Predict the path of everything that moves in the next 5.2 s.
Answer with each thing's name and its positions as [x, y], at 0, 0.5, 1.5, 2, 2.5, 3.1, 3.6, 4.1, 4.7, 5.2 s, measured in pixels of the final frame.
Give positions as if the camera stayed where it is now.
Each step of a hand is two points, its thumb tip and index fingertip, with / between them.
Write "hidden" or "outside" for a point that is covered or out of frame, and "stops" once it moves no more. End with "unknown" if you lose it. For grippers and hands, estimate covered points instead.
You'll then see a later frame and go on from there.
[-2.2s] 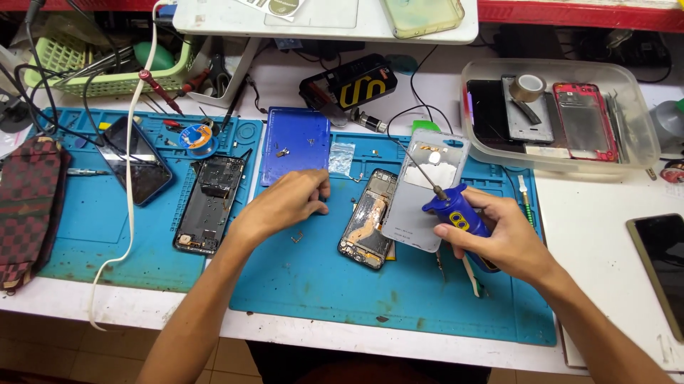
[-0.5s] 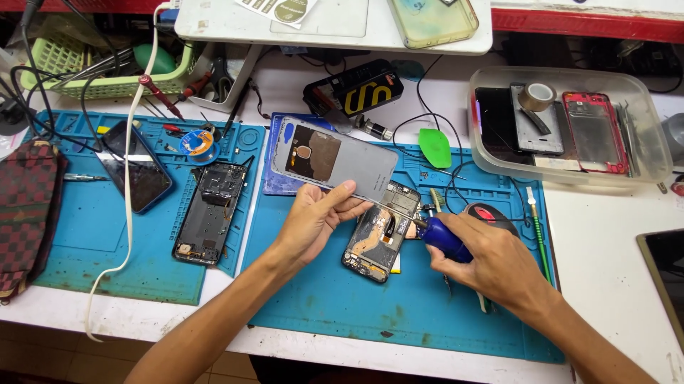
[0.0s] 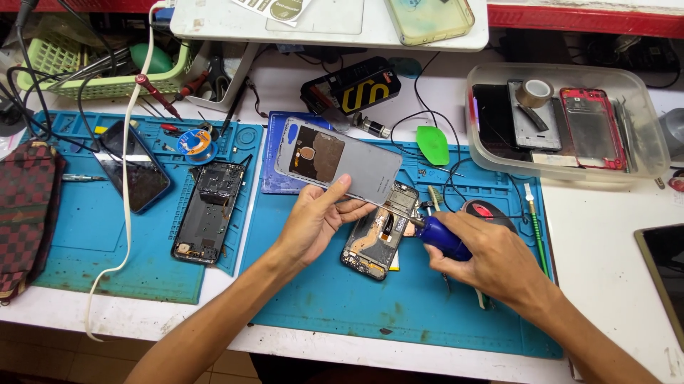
grey phone back cover: [338, 161] [347, 167] [355, 172] [340, 159] [367, 172] [374, 180] [378, 181] [381, 180] [388, 183] [392, 185]
left hand: [345, 183]/[358, 180] [352, 179]/[373, 183] [357, 181]/[383, 187] [340, 175]/[356, 176] [345, 182]/[352, 175] [354, 186]/[360, 181] [355, 187]/[364, 182] [340, 165]/[374, 173] [343, 170]/[381, 178] [347, 172]/[387, 183]

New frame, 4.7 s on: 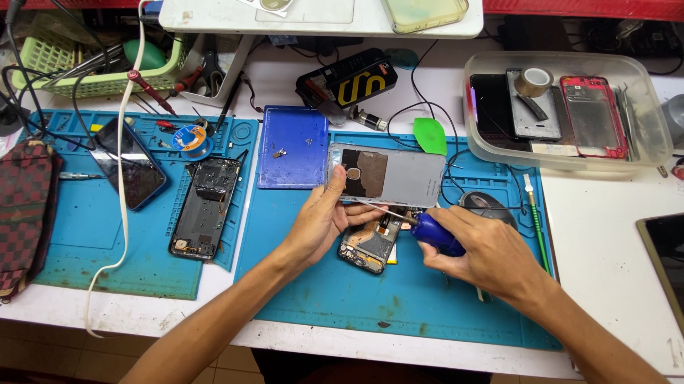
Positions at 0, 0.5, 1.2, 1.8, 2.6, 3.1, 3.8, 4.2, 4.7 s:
grey phone back cover: [385, 175] [388, 178] [377, 167] [367, 144] [345, 146] [344, 145] [344, 144] [341, 146] [338, 146]
blue rotary glue remover tool: [439, 235] [437, 236] [447, 230] [453, 223] [452, 226] [449, 229] stops
left hand: [339, 163]/[378, 170] [342, 164]/[384, 175] [332, 158]/[370, 161] [350, 175]/[345, 159] [354, 182]/[360, 157] [355, 182]/[362, 157] [354, 182]/[362, 157] [355, 179]/[360, 155] [352, 179]/[355, 152]
right hand: [419, 248]/[425, 214] [415, 250]/[421, 217] [426, 243]/[430, 210] [431, 233]/[438, 199] [430, 238]/[436, 206] [430, 241]/[435, 209] stops

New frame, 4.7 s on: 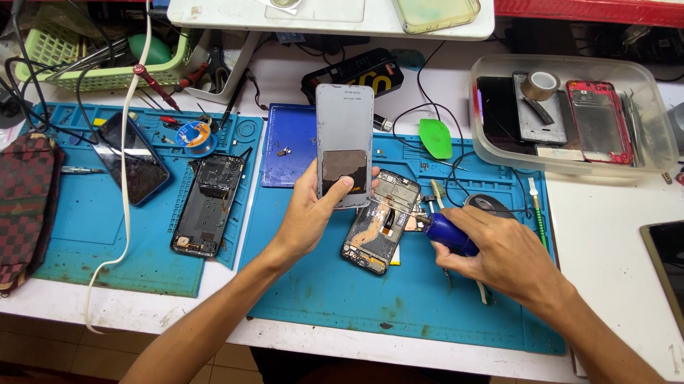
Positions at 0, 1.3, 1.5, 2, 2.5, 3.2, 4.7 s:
grey phone back cover: [344, 146] [330, 135] [329, 142] [323, 145] [322, 144] [323, 145] [330, 148]
blue rotary glue remover tool: [453, 235] [456, 227] [457, 224] [456, 229] [458, 227] [455, 230] [440, 243]
left hand: [357, 180]/[361, 153] [343, 167]/[344, 143] [354, 173]/[343, 144] [353, 175]/[337, 143] [351, 174]/[335, 142] [349, 176]/[336, 144] [356, 179]/[343, 148]
right hand: [434, 247]/[439, 215] [435, 239]/[441, 205] [437, 232]/[446, 202] [433, 239]/[443, 206] [434, 238]/[445, 206] [432, 243]/[440, 209] [419, 254]/[424, 221]

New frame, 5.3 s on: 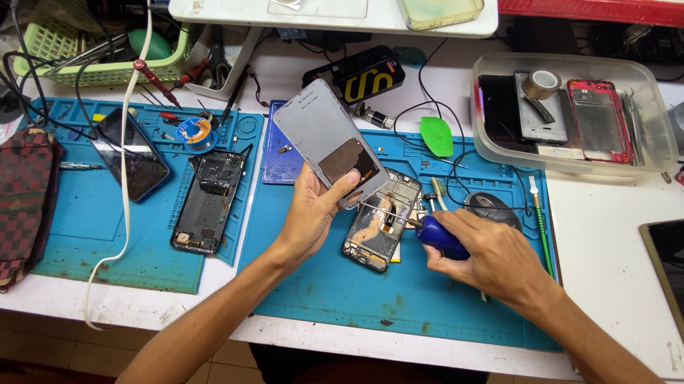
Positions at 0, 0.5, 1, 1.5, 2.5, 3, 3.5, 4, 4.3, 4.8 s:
grey phone back cover: [330, 143] [334, 144] [338, 147] [354, 163] [357, 181] [406, 243] [418, 276] [444, 272] [433, 264] [413, 241]
blue rotary glue remover tool: [445, 238] [438, 242] [436, 242] [460, 217] [465, 215] [464, 251] [461, 260] [492, 251] [482, 250] [474, 238]
left hand: [357, 176]/[344, 144] [359, 179]/[345, 145] [361, 178]/[350, 146] [349, 183]/[357, 157] [345, 172]/[393, 194] [397, 230]/[408, 196] [365, 212]/[365, 213] [305, 153]/[305, 155] [330, 194]/[336, 192] [375, 203]/[377, 209]
right hand: [425, 248]/[430, 216] [419, 253]/[422, 221] [417, 253]/[419, 223] [441, 227]/[448, 194] [447, 221]/[457, 191] [447, 246]/[426, 242] [441, 262]/[422, 263] [473, 251]/[448, 256] [462, 243]/[441, 251] [472, 231]/[434, 218]

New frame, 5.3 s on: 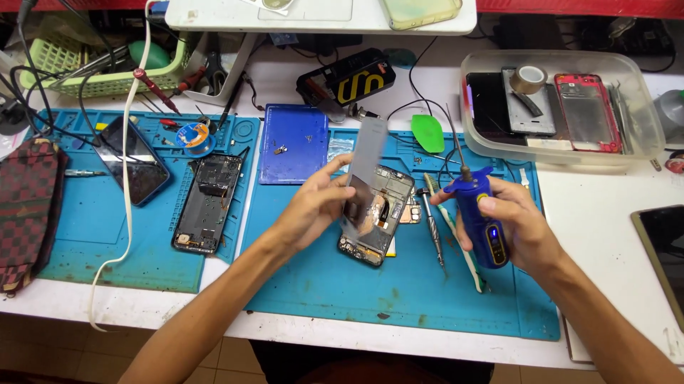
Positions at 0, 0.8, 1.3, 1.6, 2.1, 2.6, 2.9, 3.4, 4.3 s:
grey phone back cover: [363, 177] [346, 172] [335, 180] [333, 184] [347, 181] [354, 185] [360, 200] [363, 211] [348, 194]
blue rotary glue remover tool: [481, 218] [470, 216] [459, 222] [453, 227] [430, 238] [432, 236] [436, 229] [436, 232] [470, 204]
left hand: [354, 191]/[359, 159] [339, 166]/[360, 160] [346, 168]/[359, 173] [300, 152]/[364, 181] [313, 147]/[373, 166] [318, 149]/[380, 167] [337, 155]/[394, 196] [351, 168]/[401, 207] [353, 188]/[375, 172]
right hand: [482, 206]/[443, 195] [466, 198]/[436, 194] [446, 216]/[427, 205] [439, 221]/[422, 210] [414, 253]/[402, 230] [417, 245]/[411, 228] [418, 238]/[418, 221] [414, 241]/[416, 222] [443, 224]/[450, 181]

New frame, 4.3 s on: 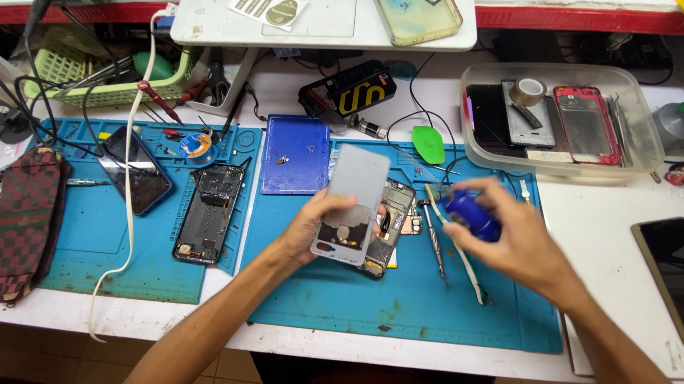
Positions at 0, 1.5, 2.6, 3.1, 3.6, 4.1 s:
grey phone back cover: [351, 205] [381, 191] [415, 200] [626, 128] [617, 126] [612, 125]
blue rotary glue remover tool: [472, 215] [489, 185] [510, 191] stops
left hand: [356, 200]/[378, 183] [361, 198]/[365, 185] [394, 193]/[393, 167] [596, 89]/[587, 78] [587, 97]/[573, 94] [588, 91]/[582, 104]
right hand: [446, 236]/[453, 193] [470, 194]/[483, 167] [434, 236]/[431, 191] [591, 166]/[622, 148] [586, 144]/[605, 153] [618, 121]/[605, 150]

